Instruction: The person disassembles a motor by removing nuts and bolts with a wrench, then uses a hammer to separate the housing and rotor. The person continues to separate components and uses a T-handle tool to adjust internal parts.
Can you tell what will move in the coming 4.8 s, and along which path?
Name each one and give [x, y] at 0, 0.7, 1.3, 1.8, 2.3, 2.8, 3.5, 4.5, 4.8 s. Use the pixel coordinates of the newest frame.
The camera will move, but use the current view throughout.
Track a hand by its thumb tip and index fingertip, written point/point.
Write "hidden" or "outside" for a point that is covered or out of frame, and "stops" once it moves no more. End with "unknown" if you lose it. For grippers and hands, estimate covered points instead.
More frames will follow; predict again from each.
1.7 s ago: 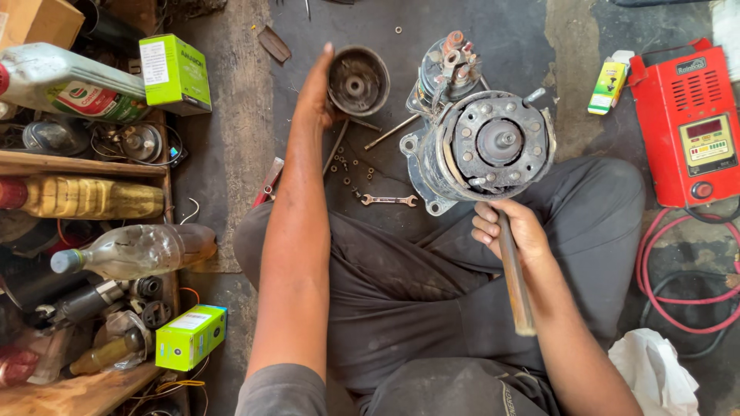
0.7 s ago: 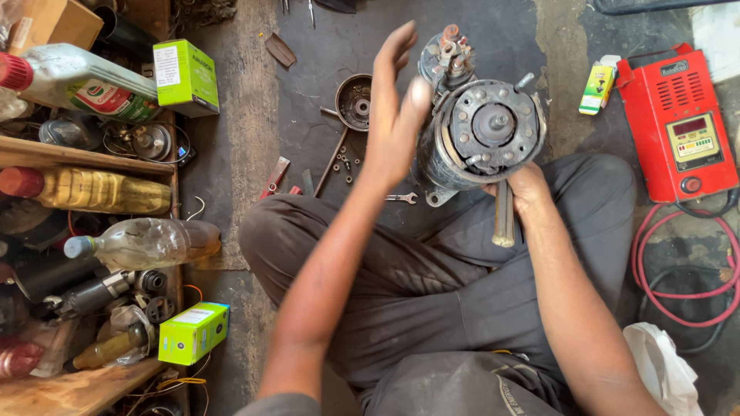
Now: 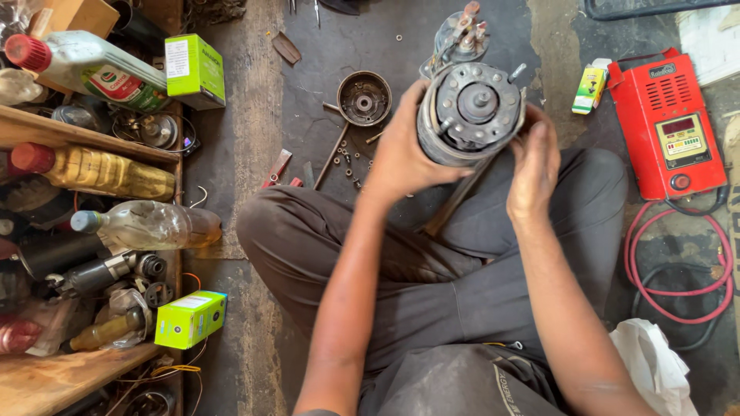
cylindrical motor housing with brush plate: [472, 113] [489, 120] [542, 65] [672, 80] outside [582, 51] [560, 29] [571, 20] [571, 20]
starter motor rotor and solenoid assembly: [453, 58] [453, 58] [453, 58] [453, 58] [453, 58] [453, 58] [453, 58] [451, 117] [440, 117]
left hand: [467, 171]/[428, 86] [423, 105]/[448, 76] [425, 66]/[461, 25] [500, 63]/outside [700, 60]/[714, 2] [535, 38]/[560, 9] [539, 62]/[534, 40] [424, 183]/[405, 114] [452, 187]/[406, 113]
right hand: [542, 132]/[524, 114] [560, 119]/[531, 104] [656, 77]/[619, 29] outside outside [639, 40]/[615, 30] [600, 20]/[582, 8] [519, 7]/[486, 18] outside/[452, 70]

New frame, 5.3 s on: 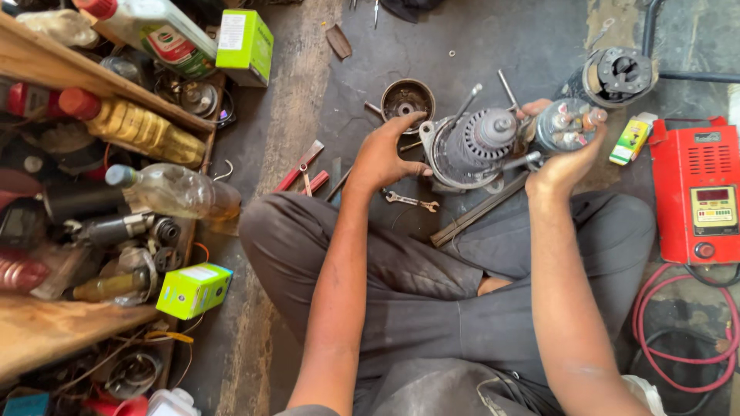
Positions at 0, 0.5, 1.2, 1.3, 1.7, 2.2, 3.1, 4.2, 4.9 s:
wooden-handled hammer: [486, 206] [486, 206] [486, 206] [486, 206] [486, 206] hidden hidden [499, 220] [506, 227]
starter motor rotor and solenoid assembly: [495, 141] [495, 133] [454, 87] [467, 97] [514, 116] [513, 120] [483, 105] [474, 107] [482, 110]
left hand: [427, 179]/[418, 110] [471, 189]/[398, 113] [427, 149]/[386, 81] [439, 153]/[398, 82] [484, 162]/[457, 92] [528, 162]/[459, 59] [502, 99]/[440, 58] [499, 101]/[439, 68] [511, 100]/[458, 65]
right hand: [602, 119]/[541, 109] [499, 164]/[511, 102] [446, 104]/[466, 66] [461, 115]/[486, 59] [524, 136]/[547, 98] [515, 144]/[527, 106] [490, 148]/[527, 136] [526, 164]/[519, 167] [543, 167]/[524, 178]

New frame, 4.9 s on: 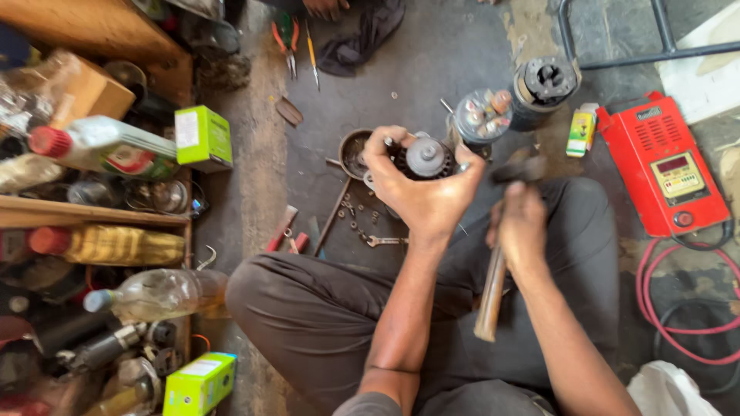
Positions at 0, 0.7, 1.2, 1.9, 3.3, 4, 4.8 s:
wooden-handled hammer: [499, 248] [501, 258] [490, 253] [499, 217] [500, 274] [485, 278] [546, 252]
starter motor rotor and solenoid assembly: [439, 150] [440, 154] [397, 157] [418, 157] [456, 127] [443, 130] [456, 142]
left hand: [456, 145]/[397, 128] [454, 151]/[396, 131] [405, 138]/[344, 101] [432, 172]/[388, 121] [486, 140]/[401, 96] [473, 137]/[389, 102] [490, 154]/[397, 102]
right hand: [514, 185]/[501, 199] [497, 199]/[487, 214] [477, 209]/[478, 212] [503, 148]/[493, 158] [499, 222]/[495, 221] [478, 233]/[483, 231] [565, 206]/[554, 198]

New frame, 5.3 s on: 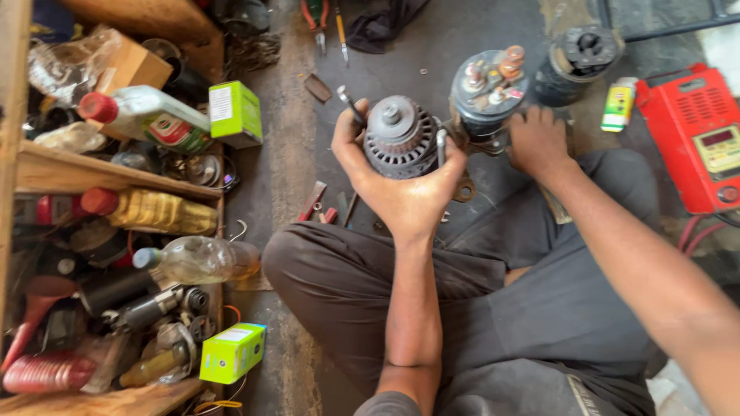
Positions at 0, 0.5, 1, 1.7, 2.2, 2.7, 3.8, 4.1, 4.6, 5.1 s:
wooden-handled hammer: [552, 196] [524, 167] stops
starter motor rotor and solenoid assembly: [419, 133] [354, 151] [455, 144] [306, 120] [316, 102] [342, 104] [289, 91] [307, 98] [443, 152] [488, 154]
left hand: [447, 138]/[361, 109] [385, 153]/[293, 132] [467, 161]/[388, 113] [270, 161]/[268, 168] [339, 130]/[283, 93] [364, 140]/[341, 130] [320, 120]/[305, 116] [331, 124]/[315, 125] [444, 189]/[410, 129] [454, 221]/[454, 147]
right hand: [506, 143]/[513, 125] [414, 198]/[406, 156] [487, 183]/[474, 132] [331, 116]/[298, 101] [320, 108]/[289, 86] [364, 109]/[376, 94] [288, 131]/[292, 78] [312, 131]/[336, 70] [481, 203]/[493, 145] [499, 204]/[507, 159]

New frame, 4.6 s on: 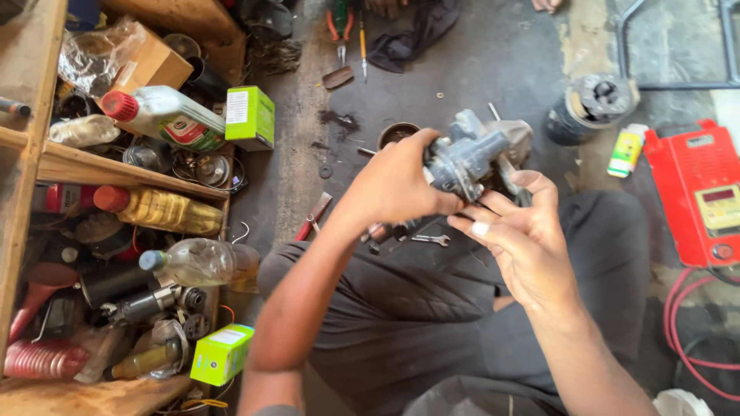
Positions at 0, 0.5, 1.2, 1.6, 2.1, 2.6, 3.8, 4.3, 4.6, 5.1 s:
wooden-handled hammer: [517, 185] [517, 185] [517, 185] [560, 230] hidden hidden [615, 188] stops
starter motor rotor and solenoid assembly: [460, 171] [507, 182] [513, 190] [506, 195] [515, 206] [508, 192] [501, 185] stops
long T-handle socket wrench: [380, 185] [380, 185] [380, 185] [380, 185] [380, 185] hidden hidden [386, 157] [333, 173] [423, 302]
left hand: [452, 206]/[435, 143] [459, 238]/[477, 168] [519, 181]/[524, 152] [464, 203]/[499, 157] [493, 225]/[523, 158] [482, 206]/[499, 148] [464, 188]/[473, 140] [459, 184]/[467, 148] [463, 189]/[469, 147] [473, 202]/[472, 139]
right hand: [484, 228]/[509, 176] [505, 233]/[525, 191] [571, 225]/[590, 212] [539, 232]/[563, 212] [529, 234]/[585, 179] [508, 196]/[538, 152] [435, 241]/[422, 223] [375, 181]/[404, 157] [327, 177]/[336, 131] [417, 313]/[406, 301]

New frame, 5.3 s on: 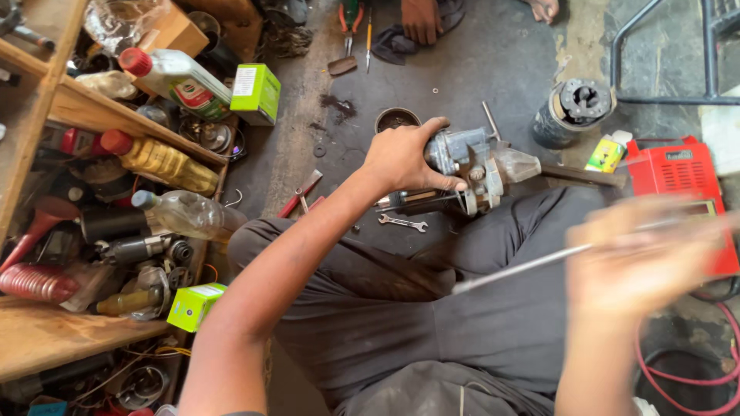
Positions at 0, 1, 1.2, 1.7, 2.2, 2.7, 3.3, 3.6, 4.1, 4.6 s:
long T-handle socket wrench: [572, 251] [575, 138] [570, 139] [562, 140] [568, 138] [569, 127] [576, 140] [573, 142] [566, 140] [559, 148]
left hand: [457, 195]/[441, 124] [453, 183]/[439, 127] [448, 184]/[441, 125] [446, 181]/[434, 136] [445, 181]/[436, 139] [446, 178]/[431, 139] stops
right hand: [682, 235]/[644, 240] [668, 139]/[709, 98] [678, 127]/[670, 96] [638, 101]/[656, 109] [655, 100]/[665, 114] outside/[696, 114] [739, 103]/[686, 108] [657, 108]/[651, 117] [594, 134]/[578, 145] [574, 154]/[578, 146]

